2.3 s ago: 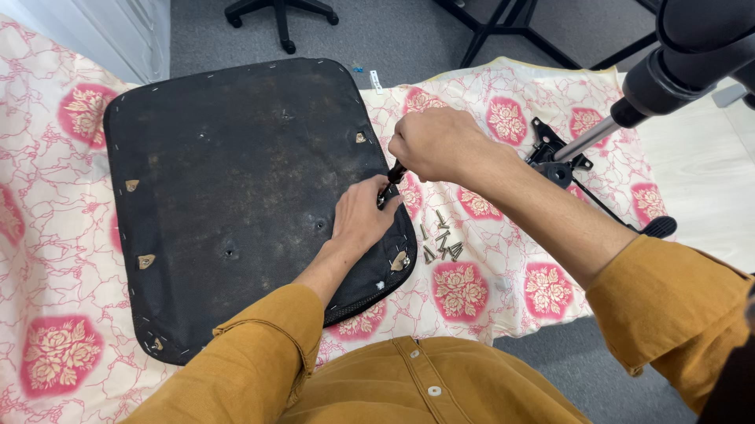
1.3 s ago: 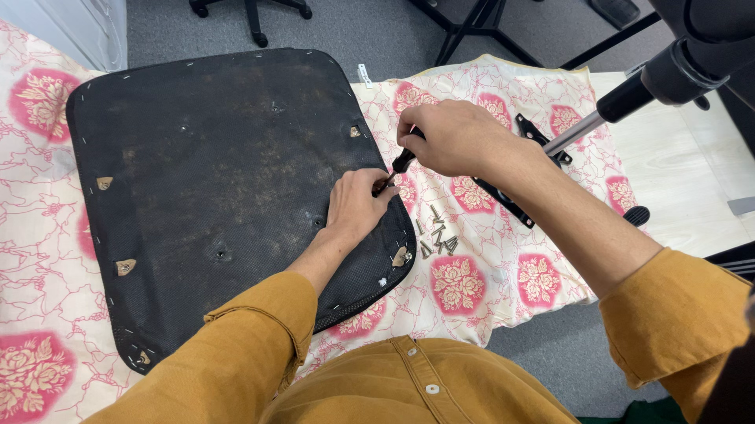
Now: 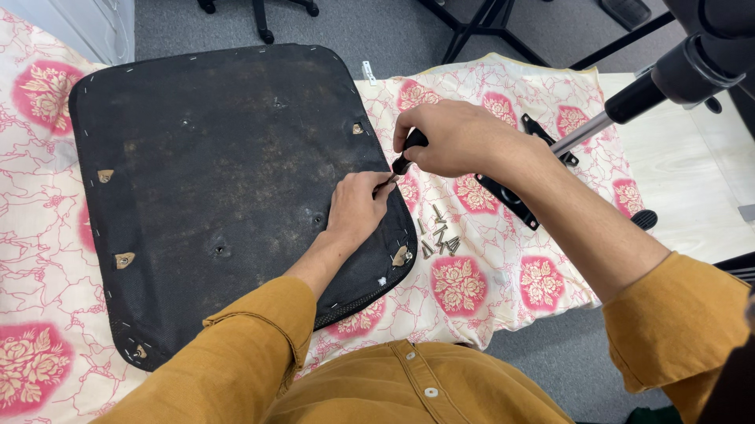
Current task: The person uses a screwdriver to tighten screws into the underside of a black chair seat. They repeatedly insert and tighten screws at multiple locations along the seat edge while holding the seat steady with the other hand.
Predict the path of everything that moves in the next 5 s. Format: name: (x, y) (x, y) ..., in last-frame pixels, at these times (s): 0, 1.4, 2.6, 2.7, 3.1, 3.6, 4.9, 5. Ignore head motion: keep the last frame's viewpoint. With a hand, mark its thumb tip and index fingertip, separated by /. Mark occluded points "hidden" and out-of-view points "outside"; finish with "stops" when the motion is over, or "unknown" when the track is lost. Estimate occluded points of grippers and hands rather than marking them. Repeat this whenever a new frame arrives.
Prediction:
right hand: (416, 157)/(406, 149) (395, 132)/(413, 146) (419, 144)/(407, 136) (413, 148)/(406, 143) (399, 135)/(414, 137) (419, 149)/(404, 143) (414, 154)/(405, 153) (409, 151)/(405, 149)

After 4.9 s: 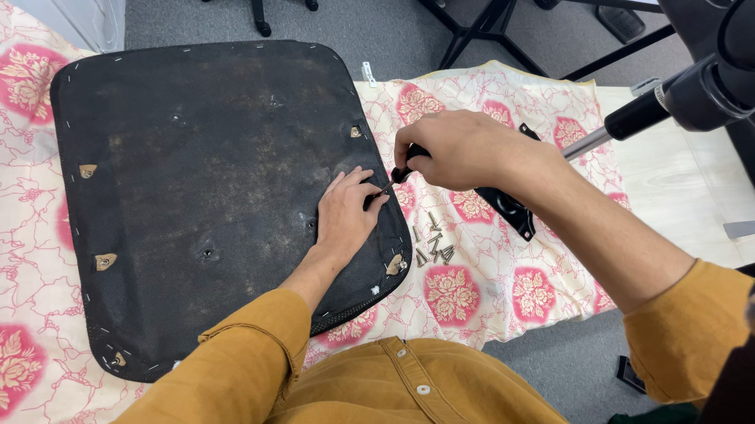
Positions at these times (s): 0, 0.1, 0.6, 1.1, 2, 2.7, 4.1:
right hand: (416, 164)/(407, 162) (412, 160)/(407, 158) (419, 172)/(401, 163) (400, 152)/(410, 152) (410, 172)/(414, 156) (404, 151)/(415, 155) (416, 160)/(408, 160)

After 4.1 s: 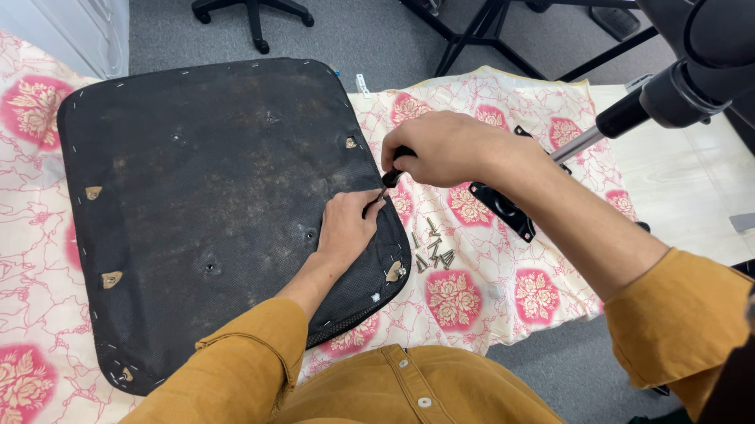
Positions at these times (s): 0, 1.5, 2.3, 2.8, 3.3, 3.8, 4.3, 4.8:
right hand: (402, 167)/(395, 168) (400, 159)/(387, 158) (394, 168)/(387, 169) (378, 154)/(392, 157) (396, 181)/(389, 158) (366, 155)/(412, 157) (377, 105)/(362, 114) (409, 110)/(399, 104)

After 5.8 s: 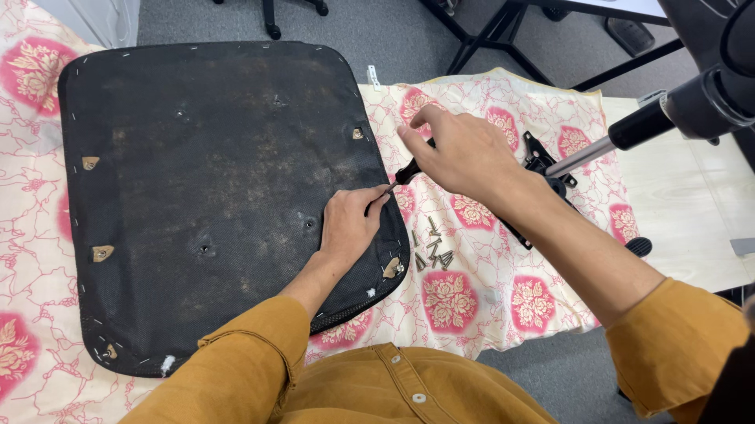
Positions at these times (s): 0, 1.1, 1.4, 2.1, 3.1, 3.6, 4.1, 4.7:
right hand: (404, 131)/(423, 128) (404, 164)/(417, 154) (419, 169)/(406, 168) (405, 149)/(409, 151) (409, 168)/(402, 172) (425, 160)/(402, 159) (406, 142)/(408, 141) (413, 157)/(397, 141)

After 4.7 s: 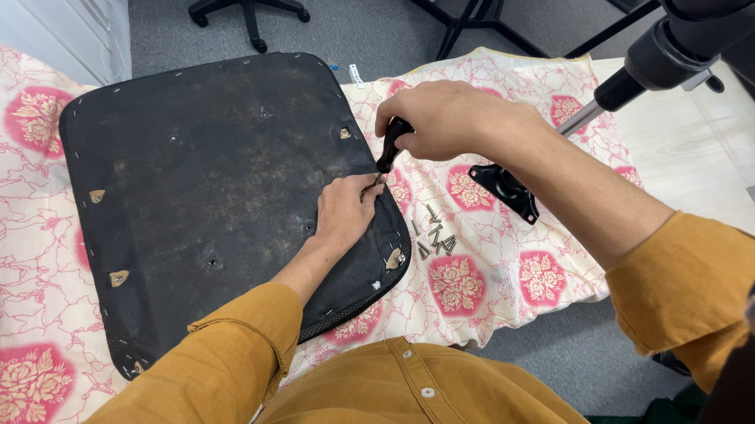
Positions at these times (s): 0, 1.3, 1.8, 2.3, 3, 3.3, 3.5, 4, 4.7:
right hand: (403, 146)/(387, 132) (385, 132)/(406, 132) (399, 149)/(390, 149) (388, 134)/(413, 139) (402, 152)/(396, 148) (387, 140)/(400, 140) (385, 146)/(394, 139) (402, 133)/(394, 128) (391, 144)/(398, 130)

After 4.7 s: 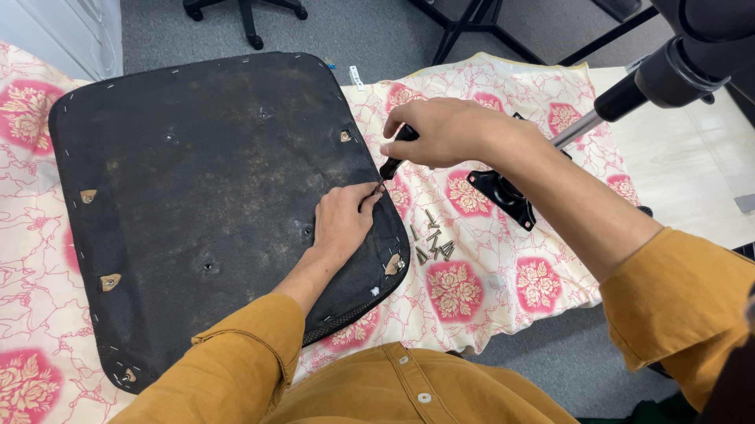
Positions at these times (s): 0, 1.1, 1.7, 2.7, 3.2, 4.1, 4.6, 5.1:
left hand: (377, 193)/(378, 186) (376, 192)/(378, 187) (375, 192)/(376, 187) (377, 190)/(377, 184) (381, 191)/(378, 186) (373, 189)/(373, 182) (374, 190)/(372, 184) (362, 223)/(360, 201)
right hand: (388, 152)/(395, 137) (390, 156)/(388, 140) (397, 145)/(390, 147) (397, 147)/(390, 146) (387, 141)/(407, 148) (370, 133)/(393, 148) (394, 161)/(383, 160) (377, 143)/(396, 154)

